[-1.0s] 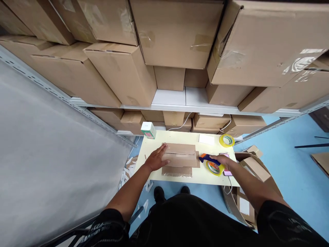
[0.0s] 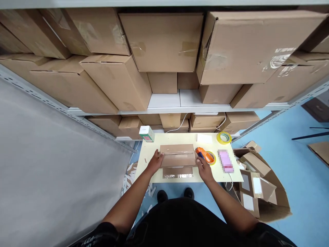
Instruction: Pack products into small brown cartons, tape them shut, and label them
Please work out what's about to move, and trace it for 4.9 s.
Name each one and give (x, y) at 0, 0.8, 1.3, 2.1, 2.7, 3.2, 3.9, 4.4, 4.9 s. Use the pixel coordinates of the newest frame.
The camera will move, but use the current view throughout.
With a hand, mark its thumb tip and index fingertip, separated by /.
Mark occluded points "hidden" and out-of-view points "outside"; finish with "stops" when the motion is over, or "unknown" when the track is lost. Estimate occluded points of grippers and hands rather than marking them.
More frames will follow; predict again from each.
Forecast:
small brown carton: (178, 158) (177, 164) (178, 166) (175, 167) (179, 165) (178, 169) outside outside outside
left hand: (164, 154)/(160, 149) (166, 187)/(161, 170) (163, 167)/(163, 165) (158, 182)/(160, 175) (159, 175)/(161, 174) (166, 193)/(165, 187) outside unknown
right hand: (197, 160)/(196, 157) (197, 177)/(194, 168) (191, 159)/(190, 157) (195, 174)/(194, 168) (198, 160)/(197, 160) (195, 166)/(195, 166) (142, 240)/(155, 237) outside outside

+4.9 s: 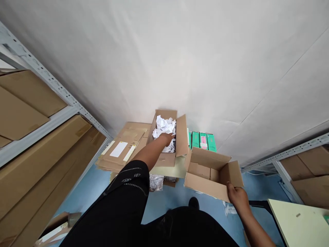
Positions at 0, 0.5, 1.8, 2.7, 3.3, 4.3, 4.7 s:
small brown carton: (211, 174) (206, 171) (258, 195) outside outside outside outside
green and white product box: (326, 219) (326, 219) (326, 219) (326, 219) outside outside outside
crumpled white paper wad: hidden (163, 138) (259, 188) outside outside outside outside
left hand: (174, 146)/(176, 138) (167, 137)/(167, 136) (240, 180)/(239, 176) outside outside outside outside
right hand: (227, 182)/(227, 195) (222, 174)/(223, 187) (285, 224)/(274, 229) outside outside outside outside

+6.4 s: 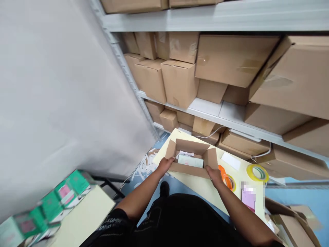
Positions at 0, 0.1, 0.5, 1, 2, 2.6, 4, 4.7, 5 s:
small brown carton: (190, 159) (185, 162) (152, 180) (90, 238) outside hidden (87, 232) (164, 178) (188, 166)
green and white product box: (190, 161) (185, 165) (155, 179) (100, 234) outside hidden (97, 229) (165, 179) (189, 169)
crumpled white paper wad: (185, 154) (177, 160) (129, 193) outside outside hidden hidden hidden hidden
crumpled white paper bunch: hidden hidden hidden hidden outside outside outside (163, 170) (188, 160)
left hand: (173, 157)/(173, 156) (163, 163)/(167, 164) (95, 211)/(116, 197) outside outside outside outside unknown
right hand: (204, 165)/(208, 164) (201, 164)/(203, 159) (170, 172)/(173, 163) (114, 219)/(123, 205) (85, 238)/(97, 226) unknown

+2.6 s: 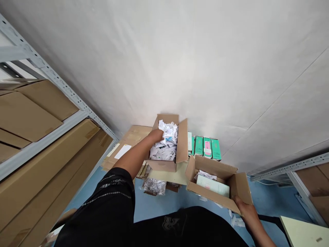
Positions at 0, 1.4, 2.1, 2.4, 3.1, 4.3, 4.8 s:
small brown carton: hidden (239, 199) outside outside outside outside outside
green and white product box: hidden (236, 201) outside outside outside hidden hidden
crumpled white paper bunch: (167, 134) (239, 187) outside outside outside hidden hidden
left hand: (162, 140)/(162, 137) (223, 177)/(224, 171) unknown

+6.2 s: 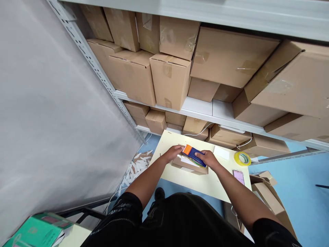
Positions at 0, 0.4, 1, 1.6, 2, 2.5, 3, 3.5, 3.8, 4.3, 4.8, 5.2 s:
small brown carton: (189, 163) (189, 163) (189, 163) (189, 163) (189, 163) (191, 159) (193, 161) (193, 159) stops
blue and orange tape dispenser: (195, 156) (195, 156) (195, 156) (193, 156) (194, 157) (193, 156) (196, 156) (216, 161) (233, 168) (221, 168) (220, 177) (215, 172)
left hand: (185, 148)/(186, 151) (185, 149)/(185, 151) (185, 149)/(184, 151) (165, 146)/(167, 148) (172, 152)/(173, 154) (177, 162)/(180, 147) stops
right hand: (194, 154)/(199, 159) (195, 156)/(199, 160) (195, 155)/(198, 159) (192, 154)/(197, 159) (192, 155)/(198, 159) (190, 155)/(198, 159) (192, 155)/(197, 158) (212, 159)/(218, 163) (230, 164)/(235, 169) (217, 164)/(224, 168) (219, 168)/(220, 177) (210, 173)/(212, 175)

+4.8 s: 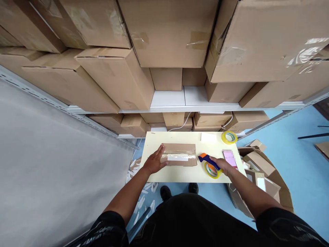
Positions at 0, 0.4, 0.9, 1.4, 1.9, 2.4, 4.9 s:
small brown carton: (178, 154) (179, 155) (178, 156) (175, 158) (178, 156) (178, 156) (171, 154)
blue and orange tape dispenser: (210, 165) (206, 160) (207, 162) (207, 162) (206, 160) (211, 166) (198, 190)
left hand: (167, 162)/(165, 146) (167, 162)/(163, 146) (167, 156)/(166, 150) (164, 172)/(160, 161) (162, 167)/(165, 162) (208, 155)/(206, 155) (191, 152)/(193, 150)
right hand: (207, 156)/(211, 164) (202, 163)/(204, 163) (193, 155)/(192, 153) (190, 171)/(191, 163) (204, 163)/(205, 163) (209, 171)/(210, 173) (197, 182)/(192, 187)

